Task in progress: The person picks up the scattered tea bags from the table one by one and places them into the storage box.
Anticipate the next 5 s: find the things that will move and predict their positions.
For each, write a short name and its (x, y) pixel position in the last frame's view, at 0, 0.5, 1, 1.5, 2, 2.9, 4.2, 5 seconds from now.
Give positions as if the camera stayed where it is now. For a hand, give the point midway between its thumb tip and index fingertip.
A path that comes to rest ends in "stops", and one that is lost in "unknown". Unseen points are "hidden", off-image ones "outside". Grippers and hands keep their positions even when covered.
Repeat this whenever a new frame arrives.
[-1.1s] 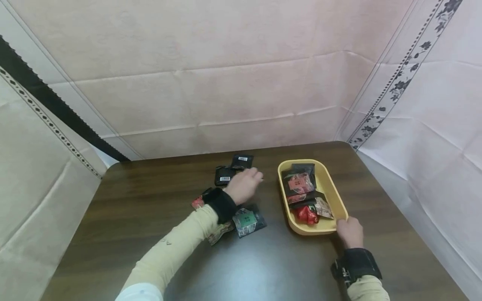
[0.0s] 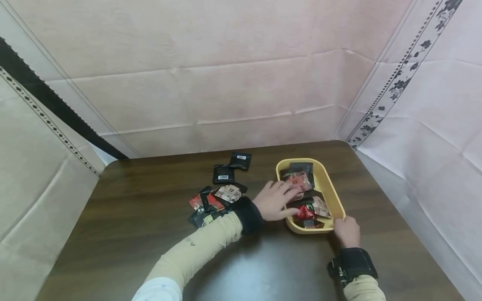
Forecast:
tea bag with white label: (230, 193) (230, 193) (232, 190) (272, 199) (316, 209) (308, 210) stops
small black packet: (224, 174) (224, 174) (224, 174) (224, 174) (224, 174) (224, 174) (231, 160) (312, 182)
left hand: (295, 199) (240, 190) (237, 183) (273, 179) (321, 208) (242, 183) (237, 165) (313, 179)

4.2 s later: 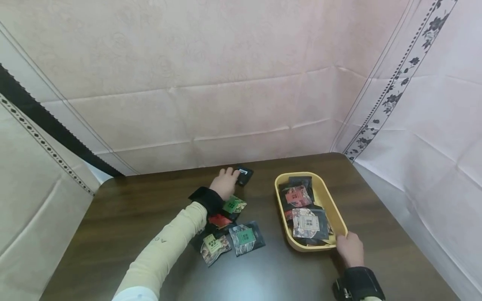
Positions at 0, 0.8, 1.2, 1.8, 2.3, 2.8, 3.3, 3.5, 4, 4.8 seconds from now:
small black packet: (230, 176) (311, 197) hidden hidden hidden hidden hidden hidden hidden hidden
small black packet: (244, 175) (244, 175) (244, 175) (244, 175) (247, 180) (268, 172) (316, 191) (301, 190) stops
left hand: (236, 179) (313, 192) (299, 188) (250, 176) (245, 184) (266, 177) (314, 191) (316, 194) (262, 182) (239, 201)

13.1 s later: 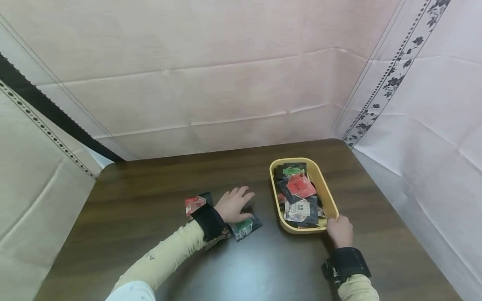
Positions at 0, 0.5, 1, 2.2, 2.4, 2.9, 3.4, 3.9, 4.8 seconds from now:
grey tea bag with green label: (246, 225) (251, 222) (261, 199) (297, 179) stops
tea bag with pinkish red label: (197, 204) (197, 204) (197, 204) (197, 204) (197, 204) (197, 204) (198, 196) (200, 198) (279, 175)
left hand: (253, 205) (253, 224) (261, 200) (293, 182) (268, 184) (207, 204) (205, 207) (202, 202) (276, 178)

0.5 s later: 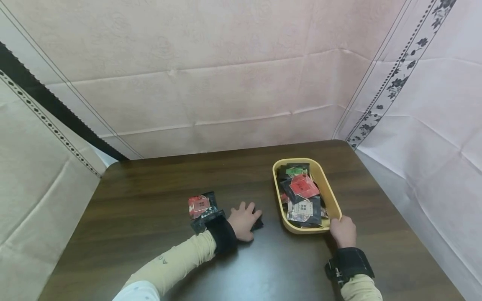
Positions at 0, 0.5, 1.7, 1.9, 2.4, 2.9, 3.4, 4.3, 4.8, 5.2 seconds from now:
grey tea bag with green label: (255, 222) (265, 198) (301, 179) stops
tea bag with pinkish red label: (201, 205) (201, 205) (201, 205) (201, 205) (201, 205) (203, 195) (204, 197) (282, 175) (315, 208) (315, 208)
left hand: (255, 224) (264, 199) (296, 182) (271, 184) (210, 203) (208, 207) (205, 202) (280, 178) (314, 194) (274, 188)

